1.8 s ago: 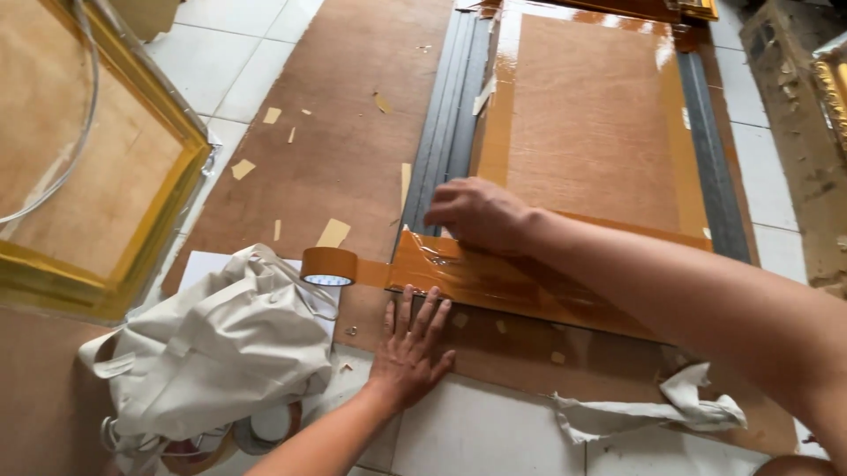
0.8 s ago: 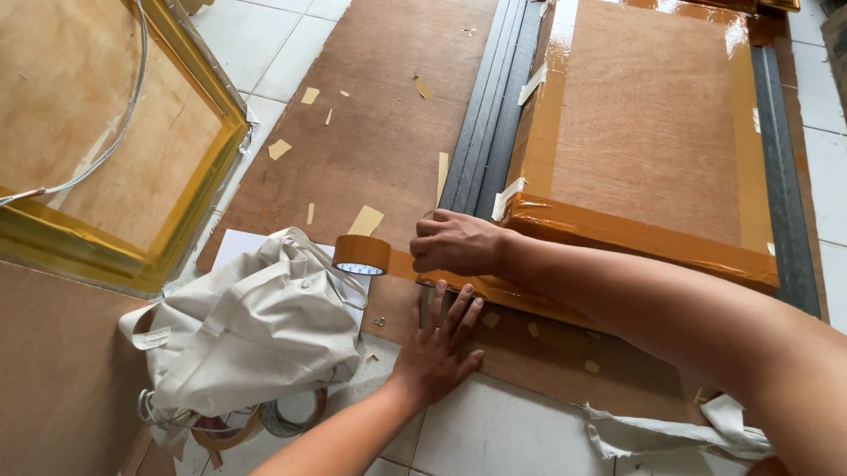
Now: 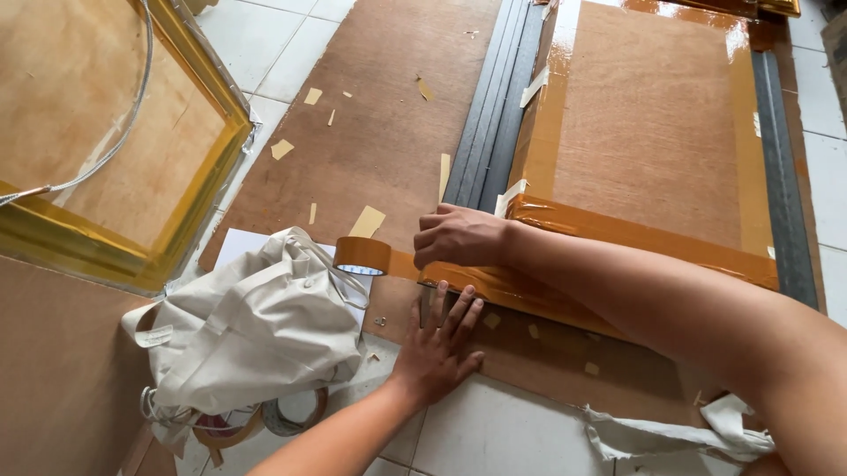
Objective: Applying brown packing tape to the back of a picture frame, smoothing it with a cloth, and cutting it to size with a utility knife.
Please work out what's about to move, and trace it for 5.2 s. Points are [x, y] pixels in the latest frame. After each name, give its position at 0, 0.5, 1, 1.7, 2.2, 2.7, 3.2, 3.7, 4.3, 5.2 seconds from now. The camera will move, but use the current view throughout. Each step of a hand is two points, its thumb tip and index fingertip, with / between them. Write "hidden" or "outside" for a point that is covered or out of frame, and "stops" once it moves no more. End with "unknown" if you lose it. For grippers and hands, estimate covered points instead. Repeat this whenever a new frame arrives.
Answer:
brown packing tape roll: [361, 257] [361, 257] [361, 257] [361, 257] [361, 223] [359, 237] stops
utility knife blade: hidden hidden hidden [443, 200] [457, 222] [458, 233] [457, 236] stops
left hand: [485, 356]/[479, 302] [485, 355]/[480, 301] [484, 356]/[478, 301] [436, 287]/[441, 258] [386, 249]/[369, 242] [413, 266]/[422, 255] [418, 265]/[418, 258] [420, 268]/[417, 267] [419, 258]/[414, 256] [400, 302]/[378, 301]
right hand: [424, 263]/[421, 269] [424, 263]/[422, 266] [426, 265]/[425, 267] [452, 200]/[448, 196] [472, 225]/[461, 215] [471, 230]/[461, 225] [469, 232]/[458, 228] stops

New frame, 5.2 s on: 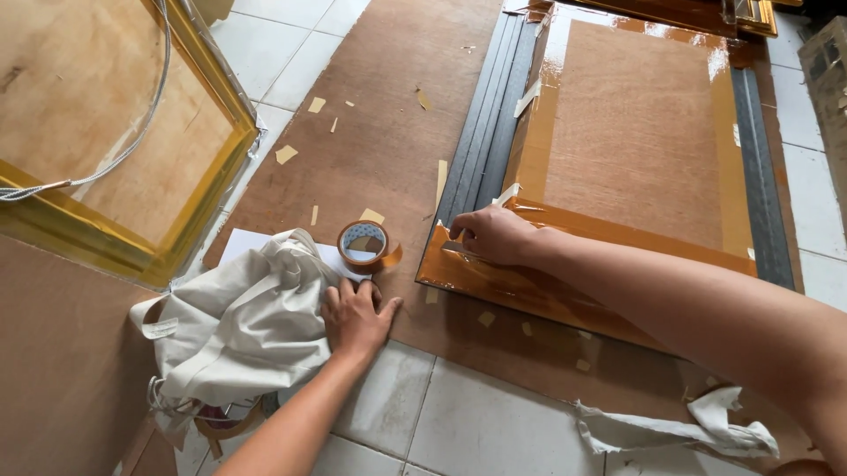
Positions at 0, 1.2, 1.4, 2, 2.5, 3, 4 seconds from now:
brown packing tape roll: [363, 245] [363, 245] [363, 237] [594, 147] [626, 122] [403, 212] [444, 220]
white cloth rag: [682, 430] [682, 430] [682, 430] [736, 430] [753, 342] [650, 331] [562, 291]
utility knife blade: [454, 246] [559, 195] [606, 190] [616, 201] stops
left hand: [397, 305]/[376, 303] [403, 268]/[401, 266] [380, 247]/[366, 261] [602, 185]/[605, 186] [619, 159]/[617, 154] [405, 230]/[398, 221] [435, 253]/[436, 240]
right hand: [465, 242]/[454, 239] [568, 202]/[563, 187] [618, 195]/[614, 179] [669, 475]/[636, 474] [742, 383]/[730, 332] [614, 389]/[605, 330] [533, 331]/[522, 287]

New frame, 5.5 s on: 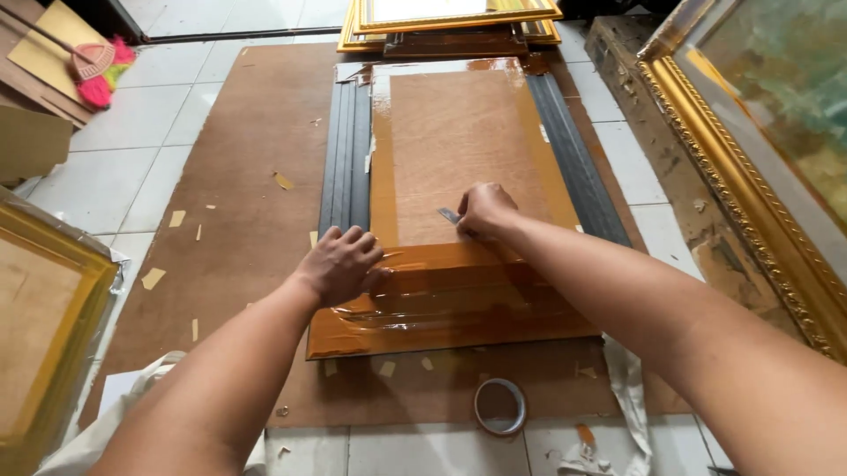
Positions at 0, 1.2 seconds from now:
utility knife blade: [450, 216] [590, 445]
left hand: [382, 273]/[373, 260] [445, 287]/[434, 281]
right hand: [459, 229]/[459, 215] [586, 437]/[615, 430]

